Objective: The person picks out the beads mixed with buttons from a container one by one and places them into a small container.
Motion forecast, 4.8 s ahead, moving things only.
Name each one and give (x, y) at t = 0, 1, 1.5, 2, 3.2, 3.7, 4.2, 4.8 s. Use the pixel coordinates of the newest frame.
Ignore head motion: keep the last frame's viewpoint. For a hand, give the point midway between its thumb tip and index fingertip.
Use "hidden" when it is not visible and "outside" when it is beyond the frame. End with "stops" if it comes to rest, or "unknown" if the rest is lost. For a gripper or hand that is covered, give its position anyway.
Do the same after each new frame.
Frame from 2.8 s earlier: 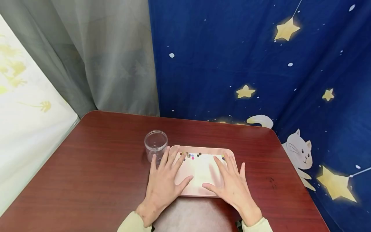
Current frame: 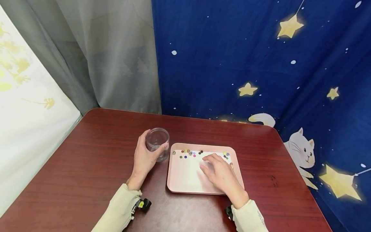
right hand: (199, 164) (193, 160) (193, 157) (190, 156) (191, 152) stops

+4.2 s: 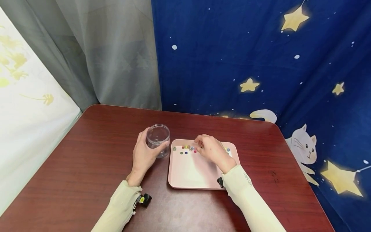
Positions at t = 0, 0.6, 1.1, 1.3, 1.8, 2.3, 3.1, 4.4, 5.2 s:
gray-green translucent bead: (191, 149) (191, 149) (191, 149) (191, 149) (191, 149) (191, 149) (190, 147) (188, 138) (185, 133)
right hand: (192, 146) (191, 147) (189, 149) (189, 150) (187, 151) (186, 151) (187, 148) (185, 139) (182, 134)

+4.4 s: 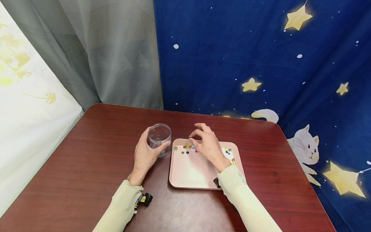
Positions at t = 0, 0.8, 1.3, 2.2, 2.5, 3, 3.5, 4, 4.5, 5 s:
gray-green translucent bead: (189, 138) (186, 132) (181, 131) (175, 131) (172, 131) (170, 131) (167, 131) hidden hidden hidden
right hand: (186, 139) (183, 134) (179, 132) (171, 133) (170, 132) (166, 133) (164, 132) (164, 132) (166, 132) (170, 133)

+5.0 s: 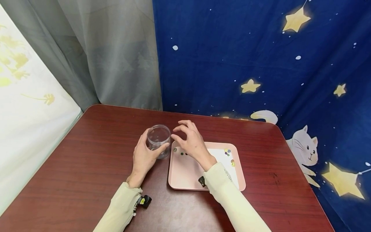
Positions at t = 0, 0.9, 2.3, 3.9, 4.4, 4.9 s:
right hand: (169, 134) (176, 138) (183, 147) (182, 150) (183, 147) (183, 143)

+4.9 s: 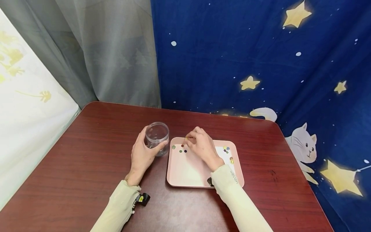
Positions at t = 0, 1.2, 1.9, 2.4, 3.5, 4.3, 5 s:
yellow-green translucent bead: (185, 139) (183, 132) (181, 130) (179, 130) (175, 128) (172, 129) (169, 130)
right hand: (182, 141) (180, 133) (178, 132) (175, 132) (172, 130) (170, 131) (166, 131)

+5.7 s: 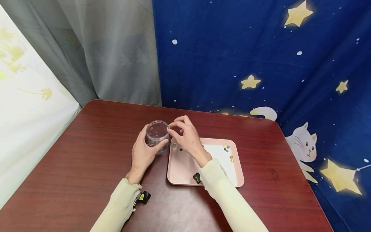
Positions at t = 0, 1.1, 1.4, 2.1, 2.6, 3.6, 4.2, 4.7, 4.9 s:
right hand: (164, 129) (164, 130) (166, 131) (171, 132) (173, 133) (173, 140) (173, 142) stops

